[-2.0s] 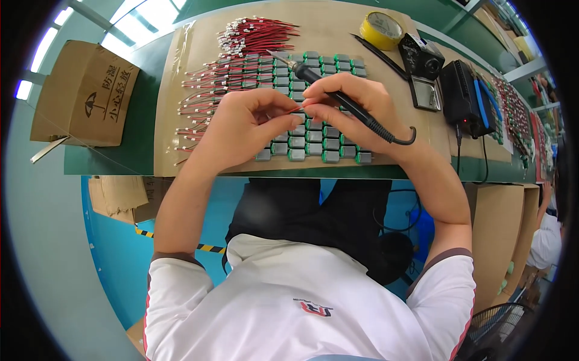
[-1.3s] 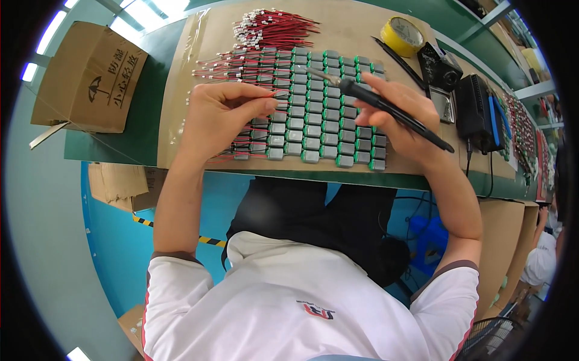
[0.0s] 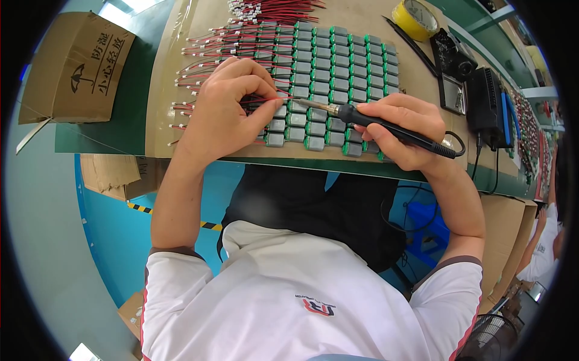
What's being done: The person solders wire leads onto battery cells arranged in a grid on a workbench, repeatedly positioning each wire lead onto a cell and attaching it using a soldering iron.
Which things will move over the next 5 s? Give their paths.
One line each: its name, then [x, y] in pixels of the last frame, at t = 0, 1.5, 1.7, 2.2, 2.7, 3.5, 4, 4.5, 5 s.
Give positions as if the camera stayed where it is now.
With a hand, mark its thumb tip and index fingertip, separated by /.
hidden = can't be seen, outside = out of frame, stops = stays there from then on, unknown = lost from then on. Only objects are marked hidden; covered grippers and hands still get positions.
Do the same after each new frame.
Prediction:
black soldering iron: hidden [318, 84] [314, 84] [335, 91] [376, 129] [371, 131] [371, 131] [396, 75] outside
red and black wire lead with white plug: hidden [281, 98] [281, 97] [277, 101] [274, 108] [274, 109] [273, 109] [267, 110] [269, 111]

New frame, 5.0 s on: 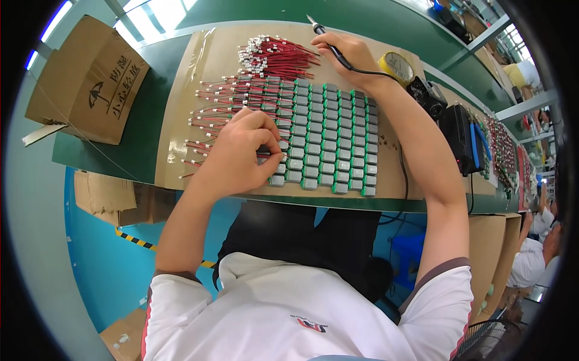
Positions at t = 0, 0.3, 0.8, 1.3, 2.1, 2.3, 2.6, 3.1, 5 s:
black soldering iron: [329, 43] [317, 39] [315, 40] [344, 32] [345, 138] [346, 137] [344, 138] [364, 161] [357, 176]
red and black wire lead with white plug: hidden hidden hidden [315, 36] [312, 155] [311, 159] [309, 155] [270, 156] hidden
left hand: [275, 157]/[272, 152] [276, 158]/[271, 153] [275, 156]/[271, 152] [275, 157]/[272, 153] [309, 162]/[314, 150] [312, 164]/[317, 156] [308, 165]/[308, 155] [269, 158]/[264, 157] unknown
right hand: [320, 47]/[315, 41] [312, 45]/[303, 35] [308, 47]/[300, 37] [334, 41]/[328, 28] [330, 157]/[331, 141] [331, 158]/[333, 143] [329, 159]/[333, 146] [359, 172]/[356, 143] [358, 180]/[350, 163]

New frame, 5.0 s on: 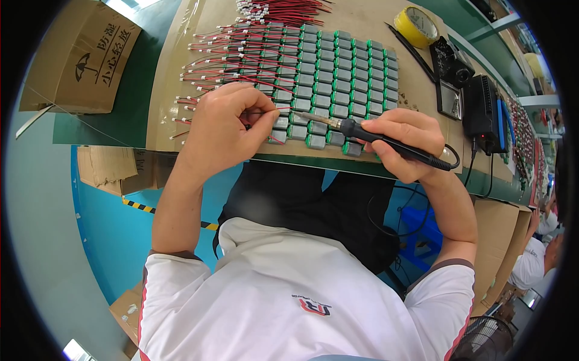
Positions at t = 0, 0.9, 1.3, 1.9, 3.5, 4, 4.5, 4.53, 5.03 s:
black soldering iron: [373, 137] [375, 134] [381, 119] [376, 131] [370, 139] [370, 141] [370, 140] [371, 139] [377, 132]
red and black wire lead with white plug: hidden [269, 111] [268, 111] [268, 110] hidden [272, 124] stops
right hand: [374, 142]/[365, 121] [383, 138]/[369, 118] [388, 138]/[372, 103] [378, 134]/[366, 112] [369, 145]/[360, 123] [369, 145]/[360, 123] [370, 146]/[361, 124] [370, 146]/[362, 124] [378, 136]/[369, 113]

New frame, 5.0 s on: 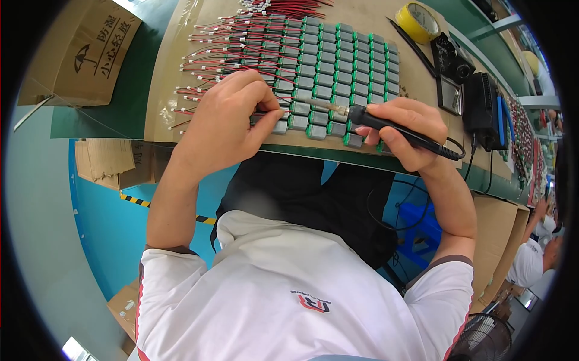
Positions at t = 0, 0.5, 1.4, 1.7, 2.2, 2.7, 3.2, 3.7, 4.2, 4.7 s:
black soldering iron: [378, 124] [381, 6] outside outside outside outside outside [389, 9] [401, 76] [382, 134]
red and black wire lead with white plug: [271, 111] [262, 111] [239, 99] [239, 99] [239, 99] [239, 99] hidden hidden hidden hidden
red and black wire lead with white plug: hidden hidden hidden hidden hidden outside outside [315, 45] [268, 82] [258, 113]
left hand: [275, 110]/[266, 108] [278, 113]/[267, 109] [286, 114]/[268, 100] [258, 7]/[250, 0] outside outside outside [337, 31]/[332, 28] [274, 86]/[270, 81] [264, 112]/[259, 108]
right hand: [379, 128]/[370, 105] [363, 9]/outside outside [348, 1]/outside [347, 0]/outside [354, 2]/outside outside [352, 22]/outside [383, 97]/[385, 45] [379, 137]/[373, 112]

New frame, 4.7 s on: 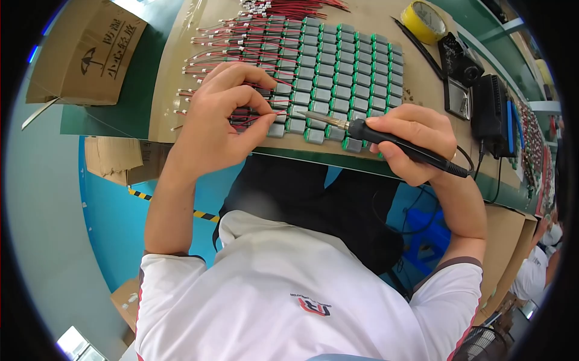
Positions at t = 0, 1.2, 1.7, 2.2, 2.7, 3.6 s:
black soldering iron: [382, 139] [370, 144] [370, 144] [375, 144] [377, 144] [374, 147]
red and black wire lead with white plug: [258, 116] hidden [261, 120] [261, 120] [261, 120] [257, 130]
right hand: [379, 142]/[372, 116] [367, 147]/[357, 127] [368, 148]/[358, 128] [373, 147]/[363, 125] [374, 145]/[365, 124] [372, 151]/[362, 131]

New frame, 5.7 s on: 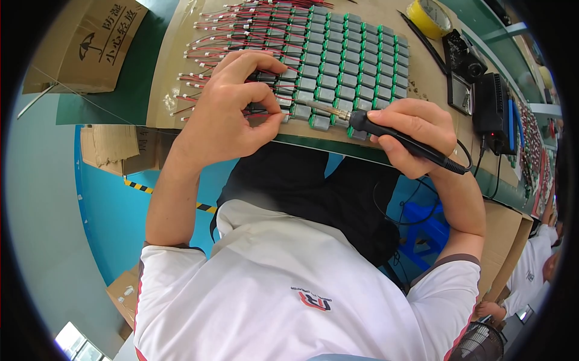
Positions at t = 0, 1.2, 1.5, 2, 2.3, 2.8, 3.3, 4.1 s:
black soldering iron: [382, 131] [393, 97] [401, 96] [430, 83] [417, 78] [418, 67] [404, 41] [412, 47]
red and black wire lead with white plug: hidden hidden hidden outside [355, 68] [364, 71] [356, 39] [317, 14]
right hand: [379, 136]/[371, 112] [375, 94]/[384, 64] [383, 95]/[392, 66] [410, 78]/[411, 46] [382, 77]/[393, 52] [384, 72]/[390, 48] [371, 48]/[374, 22] [407, 44]/[398, 28]

